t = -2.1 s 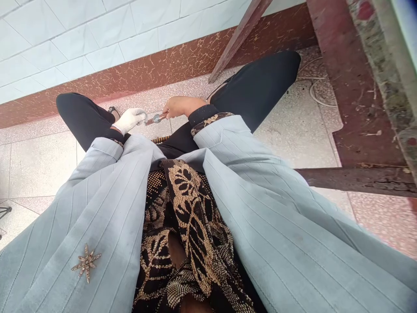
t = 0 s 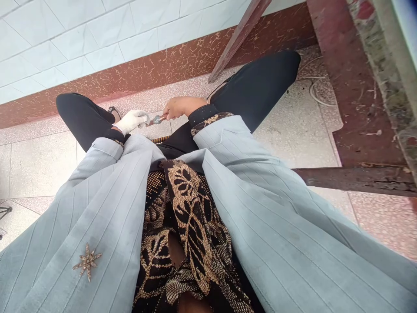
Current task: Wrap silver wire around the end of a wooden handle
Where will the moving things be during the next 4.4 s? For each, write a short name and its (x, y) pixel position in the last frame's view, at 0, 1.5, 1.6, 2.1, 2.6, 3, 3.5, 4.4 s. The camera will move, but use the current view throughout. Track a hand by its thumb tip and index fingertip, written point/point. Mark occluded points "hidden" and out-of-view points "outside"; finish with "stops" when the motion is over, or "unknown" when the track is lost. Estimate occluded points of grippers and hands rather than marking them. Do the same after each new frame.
brown wooden handle: (162, 117) (158, 110) (156, 88) (165, 114) (161, 116) (160, 90) (163, 119) (161, 102)
silver wire: (157, 120) (147, 109) (146, 81) (159, 116) (152, 118) (153, 86) (156, 121) (153, 101)
left hand: (148, 122)/(147, 121) (148, 112)/(145, 114) (150, 114)/(147, 116) (149, 120)/(148, 121) (147, 112)/(144, 114) (155, 119)/(148, 121) (145, 113)/(143, 113) (154, 122)/(150, 124)
right hand: (166, 122)/(165, 121) (156, 114)/(154, 112) (154, 96)/(150, 97) (167, 117)/(168, 118) (159, 120)/(158, 119) (158, 96)/(157, 95) (167, 122)/(164, 121) (159, 107)/(158, 106)

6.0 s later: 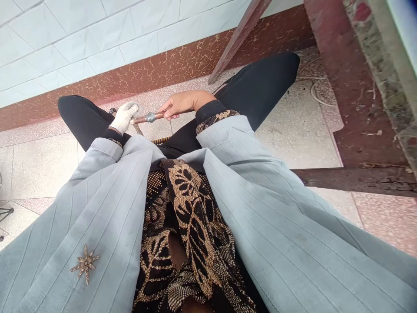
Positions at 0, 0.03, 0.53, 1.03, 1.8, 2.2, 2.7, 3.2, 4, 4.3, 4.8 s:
brown wooden handle: (160, 115) (160, 114) (163, 116) (160, 116) (158, 109) (158, 104) (161, 105) (163, 120) (163, 121) (161, 119) (161, 108)
silver wire: (150, 117) (149, 115) (157, 118) (150, 118) (156, 121) (147, 103) (152, 104) (154, 123) (158, 125) (151, 122) (152, 108)
right hand: (159, 121)/(156, 119) (157, 120)/(155, 118) (168, 113)/(164, 113) (156, 123)/(156, 121) unknown

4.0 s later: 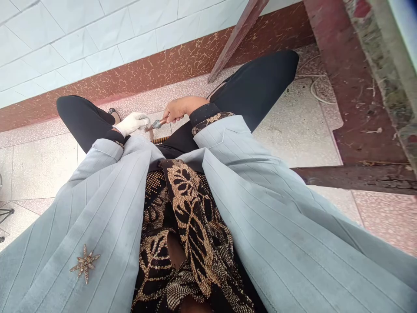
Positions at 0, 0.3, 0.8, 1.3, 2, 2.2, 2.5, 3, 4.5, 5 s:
brown wooden handle: (163, 121) (160, 118) (160, 107) (164, 122) (156, 86) (167, 103) (167, 119) (156, 89) (163, 118) (159, 115)
silver wire: (157, 124) (150, 122) (152, 108) (158, 125) (148, 80) (161, 104) (161, 123) (146, 81) (157, 120) (148, 117)
left hand: (149, 125)/(148, 124) (150, 116)/(144, 118) (156, 119)/(149, 124) (149, 123)/(146, 123) (153, 116)/(148, 120) (151, 114)/(145, 118) (146, 102)/(139, 110) (152, 114)/(145, 119) (148, 119)/(146, 120) (150, 113)/(143, 116)
right hand: (163, 125)/(164, 124) (154, 124)/(156, 123) (163, 110)/(158, 110) (167, 124)/(166, 124) (157, 93)/(153, 93) (170, 105)/(167, 105) (172, 119)/(169, 122) (155, 97)/(149, 93) (167, 120)/(166, 121) (155, 119)/(154, 119)

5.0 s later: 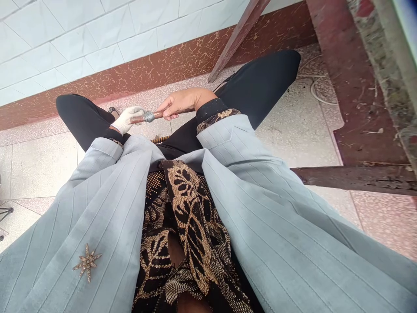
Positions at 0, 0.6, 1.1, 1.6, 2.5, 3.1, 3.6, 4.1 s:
brown wooden handle: (159, 115) (163, 118) (159, 74) (165, 114) (162, 115) (159, 115) (162, 117) (156, 107)
silver wire: (149, 116) (157, 121) (151, 63) (159, 116) (156, 119) (149, 117) (156, 118) (145, 106)
left hand: (150, 113)/(143, 115) (146, 114)/(143, 116) (151, 118)/(147, 122) (145, 109)/(142, 113) (150, 122)/(148, 123) (152, 112)/(145, 117) (150, 121)/(149, 122) (143, 111)/(142, 114)
right hand: (155, 119)/(154, 119) (167, 121)/(165, 122) (156, 83)/(149, 81) (166, 118)/(166, 119) unknown

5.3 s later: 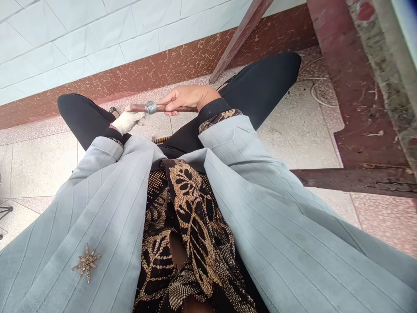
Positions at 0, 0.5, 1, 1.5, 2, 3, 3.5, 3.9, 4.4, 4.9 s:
brown wooden handle: (162, 108) (164, 120) (160, 113) (164, 109) (159, 111) (158, 99) (164, 112) (161, 117) stops
silver wire: (150, 107) (159, 122) (151, 115) (158, 111) (148, 111) (147, 94) (158, 113) (151, 120) (157, 117) (150, 117)
left hand: (151, 112)/(144, 115) (151, 121)/(147, 121) (150, 108)/(143, 112) (154, 123)/(152, 124) (148, 116)/(145, 118) (150, 114)/(147, 115) (147, 121)/(149, 122) (151, 114)/(145, 116) (152, 123)/(151, 124) (152, 115)/(146, 117)
right hand: (155, 110)/(153, 111) (167, 123)/(166, 123) (155, 118)/(157, 119) (165, 114)/(162, 113) (153, 114)/(153, 115) (153, 103)/(151, 106) (167, 116)/(165, 116) (157, 122)/(158, 122) (167, 118)/(166, 119) (158, 120)/(156, 120)

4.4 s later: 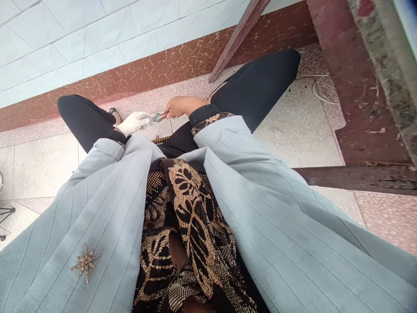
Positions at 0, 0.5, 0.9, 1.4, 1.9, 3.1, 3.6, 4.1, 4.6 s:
brown wooden handle: (163, 116) (160, 116) (166, 102) (159, 112) (162, 96) (163, 105) (162, 117) (160, 96) (160, 119)
silver wire: (157, 117) (149, 117) (160, 102) (148, 114) (154, 94) (156, 104) (153, 120) (152, 95) (151, 122)
left hand: (151, 123)/(150, 124) (152, 115)/(146, 117) (152, 125)/(151, 126) (146, 108)/(142, 112) (151, 122)/(150, 124) (157, 119)/(150, 123) (148, 111)/(142, 114) (157, 121)/(150, 123) unknown
right hand: (167, 118)/(166, 119) (157, 120)/(156, 120) (164, 107)/(163, 107) (155, 117)/(155, 117) (143, 117)/(146, 117) (161, 109)/(163, 110) (159, 124)/(161, 122) (158, 103)/(157, 104) (157, 127)/(157, 125)

